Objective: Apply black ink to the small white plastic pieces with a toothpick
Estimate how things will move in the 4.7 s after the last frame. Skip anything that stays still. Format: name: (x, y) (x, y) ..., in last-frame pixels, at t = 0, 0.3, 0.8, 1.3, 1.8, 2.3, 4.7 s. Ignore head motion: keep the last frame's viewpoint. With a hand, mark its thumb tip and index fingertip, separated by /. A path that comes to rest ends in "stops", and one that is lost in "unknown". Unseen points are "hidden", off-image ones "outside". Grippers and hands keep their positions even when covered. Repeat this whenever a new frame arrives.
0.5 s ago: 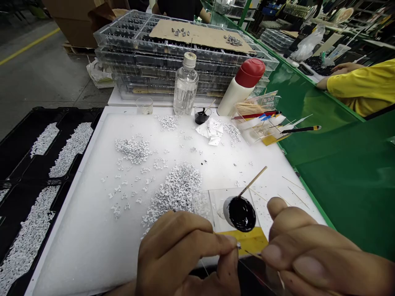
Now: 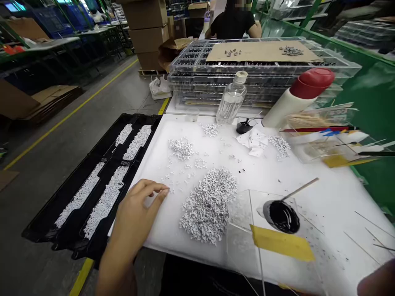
thin toothpick: (323, 247) (333, 237) (348, 223) (331, 164) (343, 136) (309, 161) hidden
wooden stirring stick: (299, 190) (299, 190) (299, 190) (299, 190) (299, 190) (299, 190) (346, 231)
crumpled white tissue: (254, 140) (254, 140) (263, 143) (307, 148) (289, 151) (313, 145) (262, 143)
left hand: (166, 188)/(168, 194) (147, 188)/(151, 192) (267, 152)/(260, 142) (306, 149)/(294, 143) (299, 137)/(291, 134) (328, 140)/(312, 144) unknown

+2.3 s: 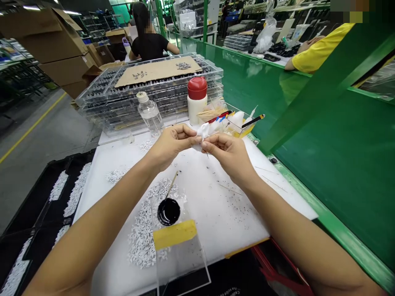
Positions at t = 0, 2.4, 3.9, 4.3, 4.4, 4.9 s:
thin toothpick: (205, 148) hidden (192, 183) (190, 180) (187, 175) (189, 169)
wooden stirring stick: (172, 185) (165, 208) (174, 196) (178, 195) (176, 193) (179, 191)
crumpled white tissue: (202, 136) (179, 145) stops
right hand: (195, 142)/(196, 138) (161, 205)/(170, 210) (173, 197)/(179, 199) (166, 202)/(186, 191) (171, 188)/(184, 194) (173, 181)/(189, 185)

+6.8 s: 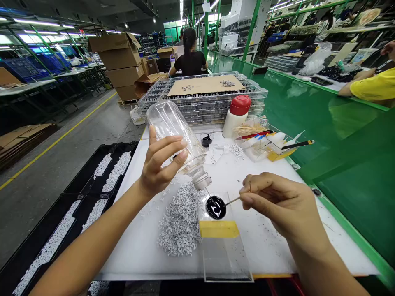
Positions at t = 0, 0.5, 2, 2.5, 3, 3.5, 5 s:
thin toothpick: (250, 187) (252, 187) (251, 188) (252, 186) (248, 194) (231, 197) (243, 196)
wooden stirring stick: (235, 201) (235, 201) (234, 200) (235, 199) (232, 201) (222, 203) (227, 200)
clear plastic bottle: (178, 143) (179, 142) (189, 116) (190, 121) stops
left hand: (180, 154)/(190, 159) (183, 154)/(191, 164) (191, 107)/(185, 103) (192, 112)/(187, 111) (156, 138)/(145, 127) (148, 159)/(134, 156) (149, 162)/(133, 152)
right hand: (238, 193)/(240, 196) (242, 194)/(244, 199) (239, 193)/(238, 197) (243, 191)/(242, 196) (235, 200)/(241, 210) (227, 205)/(233, 214) (232, 203)/(233, 211)

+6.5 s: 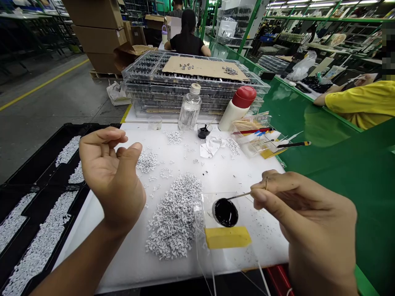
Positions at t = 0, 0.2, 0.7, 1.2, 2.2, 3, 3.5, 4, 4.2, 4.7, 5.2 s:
thin toothpick: (267, 183) (266, 180) (266, 182) (263, 180) (259, 181) (264, 186) (270, 183) (267, 180) (264, 179) (257, 177) (256, 177)
left hand: (139, 153)/(114, 138) (140, 153)/(115, 139) (137, 153)/(114, 139) (139, 152)/(117, 140) (138, 152)/(114, 138) (144, 146)/(118, 142) (201, 199)/(187, 172) (227, 244)/(211, 197) (231, 260)/(212, 197) (235, 257)/(212, 197) (235, 260)/(212, 198)
right hand: (246, 187)/(256, 194) (246, 186)/(254, 195) (250, 189)/(256, 166) (250, 187)/(252, 182) (247, 187)/(250, 172) (258, 190)/(252, 184) (249, 187)/(260, 198) (241, 200)/(254, 187) (242, 197)/(254, 186) (242, 182)/(248, 191) (241, 186)/(248, 189)

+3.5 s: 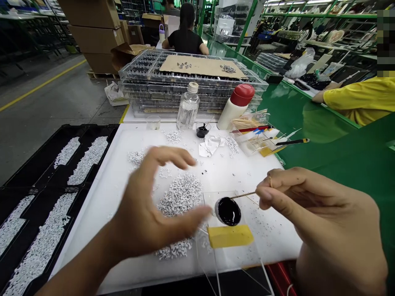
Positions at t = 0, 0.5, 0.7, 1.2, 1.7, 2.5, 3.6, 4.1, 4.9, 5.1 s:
thin toothpick: (270, 181) (267, 178) (264, 177) (257, 175) (256, 175) (262, 177) hidden hidden hidden hidden
wooden stirring stick: (245, 195) (243, 193) (241, 193) (238, 191) (238, 191) (244, 194) (246, 197) (246, 197) (236, 191) (233, 190)
left hand: (200, 198)/(186, 171) (228, 243)/(210, 196) (232, 259)/(212, 196) (236, 256)/(212, 196) (236, 259)/(212, 196) (234, 255)/(213, 196) (193, 176)/(180, 164) (137, 145)/(108, 137) (156, 156)/(134, 147) (163, 158)/(146, 150)
right hand: (249, 185)/(260, 196) (241, 198)/(254, 185) (242, 195)/(254, 184) (242, 180)/(248, 189) (241, 184)/(248, 187) (251, 184)/(250, 174) (291, 182)/(279, 180) (262, 186)/(255, 174) (239, 177)/(232, 165) (233, 177)/(228, 173)

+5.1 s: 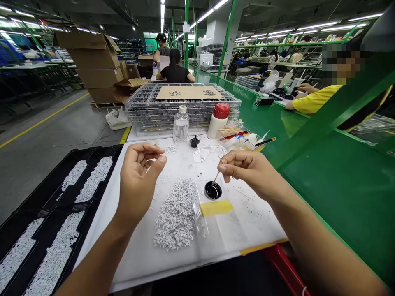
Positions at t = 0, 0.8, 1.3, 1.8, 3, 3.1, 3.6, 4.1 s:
thin toothpick: hidden (216, 153) (215, 154) (215, 158) (244, 151) (243, 152) (244, 156) (250, 157)
small white plastic piece: hidden hidden hidden hidden hidden hidden (185, 206) (184, 184)
left hand: (165, 156)/(154, 151) (201, 198)/(198, 182) (203, 197)/(199, 179) (200, 197)/(199, 182) (183, 205)/(182, 201) (182, 204)/(182, 204) (182, 204)/(184, 207) (190, 180)/(184, 185)
right hand: (213, 165)/(212, 166) (207, 158)/(215, 166) (205, 160)/(214, 167) (207, 162)/(204, 163) (247, 138)/(245, 140) (247, 138)/(245, 140) (248, 144)/(244, 143) (249, 146)/(250, 144)

